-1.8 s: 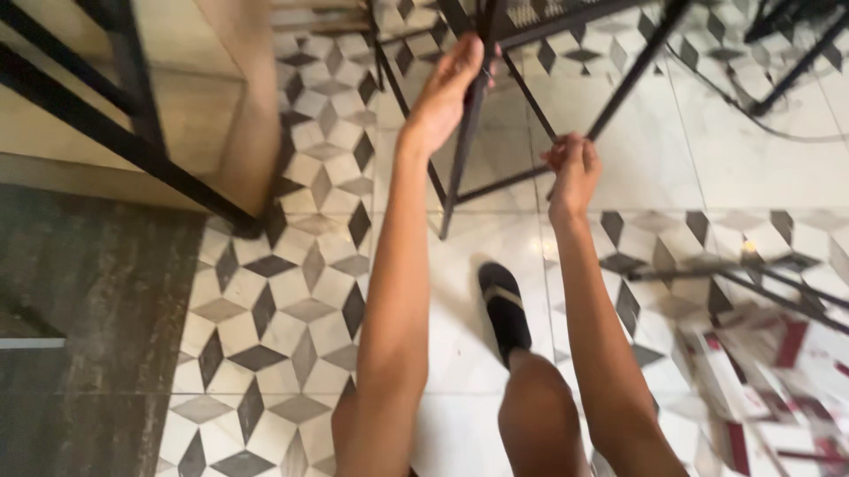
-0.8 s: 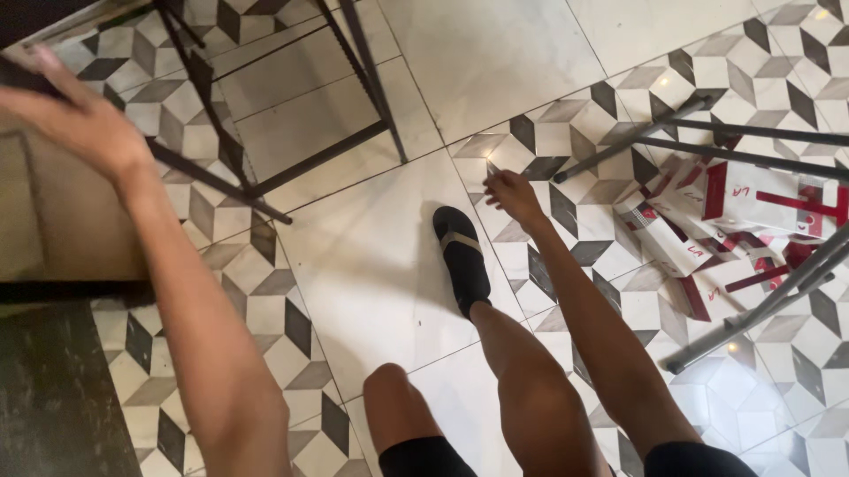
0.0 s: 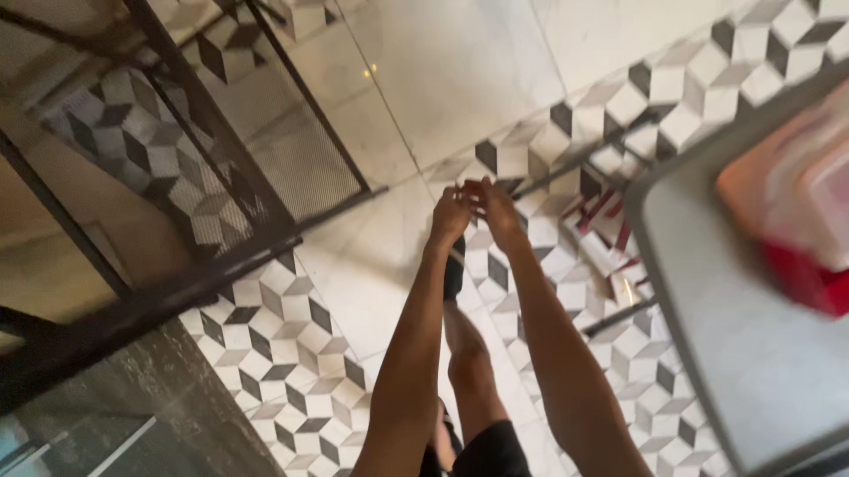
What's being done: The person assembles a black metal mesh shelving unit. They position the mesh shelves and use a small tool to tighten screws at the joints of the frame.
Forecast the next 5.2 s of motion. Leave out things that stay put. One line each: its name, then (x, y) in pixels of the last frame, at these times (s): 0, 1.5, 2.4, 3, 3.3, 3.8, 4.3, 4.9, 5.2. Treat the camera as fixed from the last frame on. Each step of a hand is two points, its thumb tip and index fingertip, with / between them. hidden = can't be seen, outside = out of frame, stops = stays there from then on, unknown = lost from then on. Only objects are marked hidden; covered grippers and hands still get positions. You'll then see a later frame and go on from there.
black metal mesh shelving unit: (172, 172) (172, 172) (172, 172) (172, 172) (172, 172) (269, 151) (275, 147) (280, 139) (274, 139)
small silver hex key: hidden outside (438, 144) (410, 151) (393, 156) (360, 165) (364, 162) (369, 176) (360, 166)
left hand: (467, 190)/(459, 186) (432, 71)/(427, 66) (437, 147)/(444, 153) (372, 178)/(368, 167) (363, 169)/(357, 153) (364, 172)/(360, 157) (364, 166)/(363, 155) (375, 166)/(371, 157) (366, 163)/(355, 151)
right hand: (487, 178)/(466, 183) (477, 0)/outside (447, 155)/(437, 160) (386, 184)/(377, 194) (375, 173)/(367, 185) (377, 175)/(367, 184) (380, 175)/(376, 186) (378, 194)/(381, 188) (374, 192)/(374, 183)

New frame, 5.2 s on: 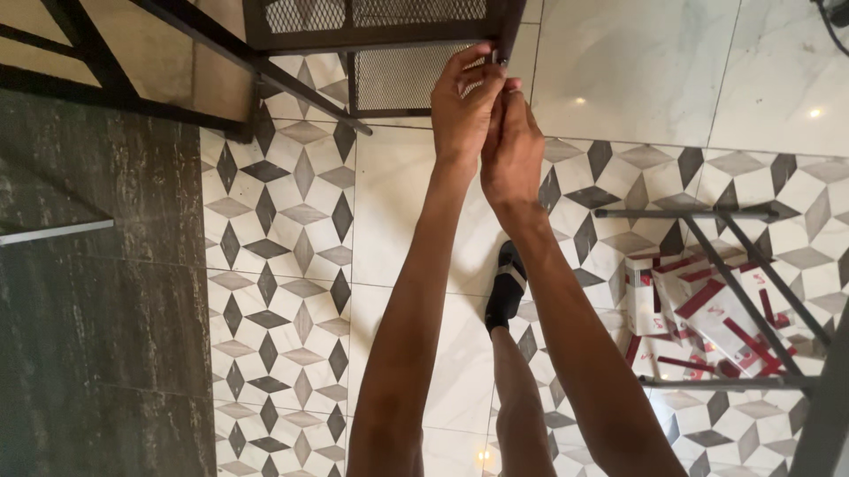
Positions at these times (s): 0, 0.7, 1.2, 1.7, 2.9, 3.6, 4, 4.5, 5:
black metal mesh shelving unit: (371, 46) (349, 48) (346, 54) (354, 58) (360, 32) (358, 24) (358, 24) (366, 14) (373, 3)
small silver hex key: (501, 64) (491, 63) (488, 77) (494, 67) hidden hidden hidden hidden hidden
left hand: (497, 77)/(490, 57) (465, 25)/outside (468, 39)/(503, 51) (464, 40)/(508, 45) (502, 33)/(520, 36) (513, 25)/(528, 37) (515, 22)/(531, 33) (519, 20)/(541, 27) (529, 14)/(548, 17)
right hand: (498, 104)/(501, 97) (502, 83)/(488, 90) (509, 93)/(495, 96) (509, 77)/(489, 93) (496, 86)/(498, 103) (495, 93)/(505, 108) (501, 90)/(522, 92) (497, 89)/(535, 129) (503, 91)/(520, 122)

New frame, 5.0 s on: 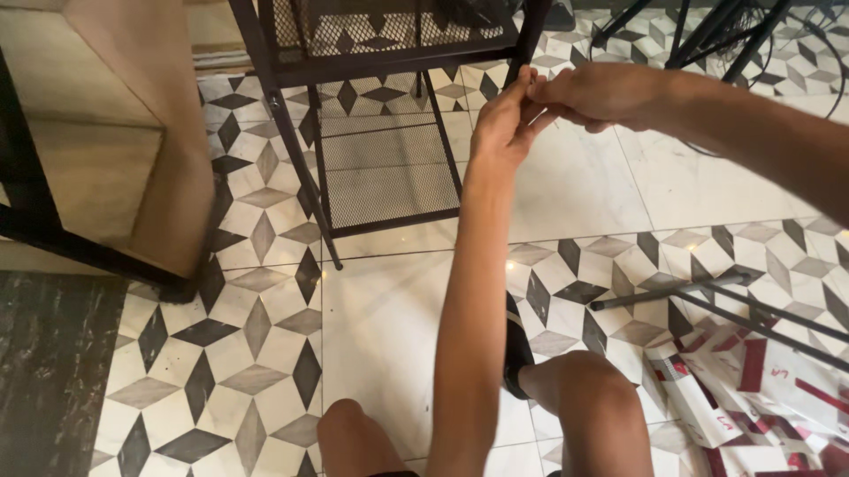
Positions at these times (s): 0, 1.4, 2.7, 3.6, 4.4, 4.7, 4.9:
small silver hex key: hidden (566, 71) (560, 70) (544, 72) (557, 68) stops
left hand: (521, 75)/(535, 78) (496, 45)/(527, 61) (501, 43)/(530, 73) (506, 51)/(529, 69) (504, 42)/(526, 45) (503, 47)/(525, 49) (505, 47)/(530, 57)
right hand: (534, 91)/(552, 127) (562, 76)/(550, 78) (549, 69)/(543, 71) (554, 62)/(550, 66) (546, 67)/(542, 72) (549, 66)/(550, 78) (555, 62)/(552, 76)

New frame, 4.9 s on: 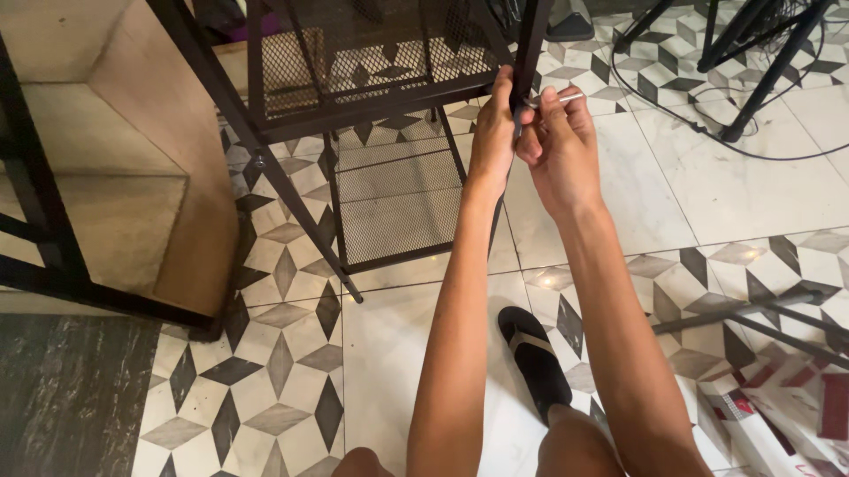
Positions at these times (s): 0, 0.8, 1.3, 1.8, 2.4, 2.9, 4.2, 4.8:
small silver hex key: (561, 99) (565, 92) (564, 95) (564, 93) (560, 86) hidden hidden (558, 119)
left hand: (499, 75)/(530, 81) (502, 75)/(525, 68) (496, 64)/(531, 83) (505, 67)/(535, 85) (503, 65)/(534, 84) (509, 60)/(538, 82) (491, 94)/(516, 90) (465, 62)/(484, 71)
right hand: (555, 92)/(553, 106) (551, 90)/(554, 100) (549, 91)/(550, 99) (549, 85)/(553, 100) (540, 88)/(553, 86) (536, 75)/(554, 77) (510, 150)/(508, 108) (507, 146)/(507, 104)

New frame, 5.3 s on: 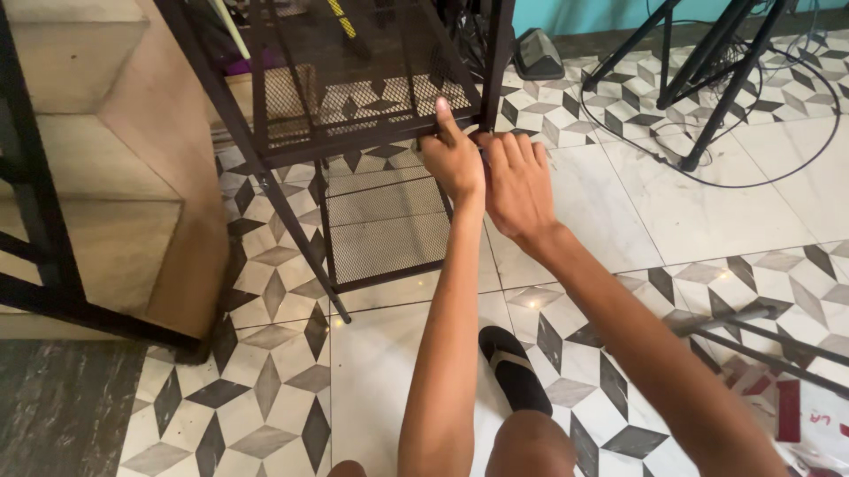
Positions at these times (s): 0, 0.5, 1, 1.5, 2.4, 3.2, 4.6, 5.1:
small silver hex key: (513, 137) (498, 134) (501, 143) (507, 137) (492, 134) (507, 132) (507, 127) (495, 128)
left hand: (441, 100)/(456, 121) (443, 103)/(479, 118) (470, 109)/(496, 134) (468, 108)/(492, 136) (462, 108)/(492, 134) (468, 105)/(494, 131) (465, 102)/(492, 125) (465, 104)/(495, 134)
right hand: (487, 166)/(483, 139) (495, 142)/(479, 147) (497, 145)/(490, 161) (521, 123)/(523, 140) (464, 146)/(475, 138) (525, 111)/(521, 127) (525, 108)/(516, 112) (452, 149)/(465, 144)

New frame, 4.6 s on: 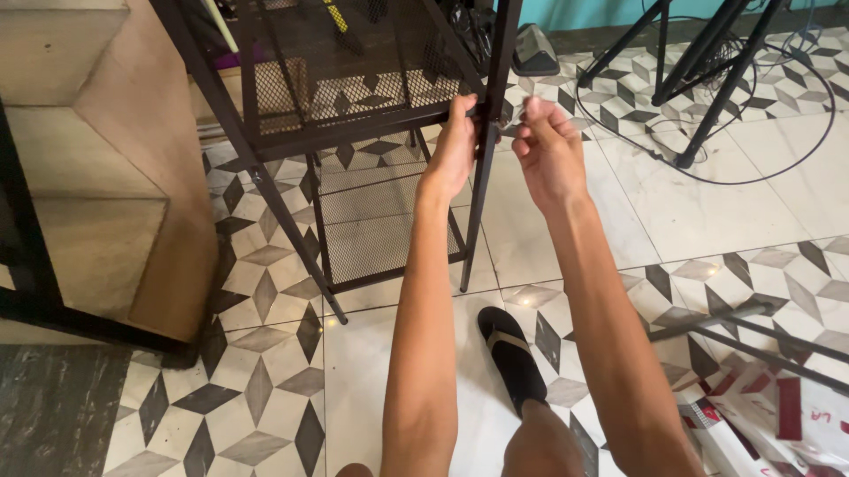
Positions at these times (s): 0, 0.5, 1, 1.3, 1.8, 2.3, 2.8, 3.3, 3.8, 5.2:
small silver hex key: (515, 123) (504, 125) (508, 141) (509, 114) (506, 128) (527, 134) (502, 136) (505, 138) (505, 136) (505, 131)
right hand: (533, 104)/(524, 108) (460, 146)/(473, 141) (517, 154)/(517, 148) (521, 108)/(522, 94) (467, 147)/(470, 141) (529, 138)/(537, 130) (505, 148)/(506, 149) (504, 149)/(506, 155) (505, 148)/(508, 156) (503, 143)/(493, 157)

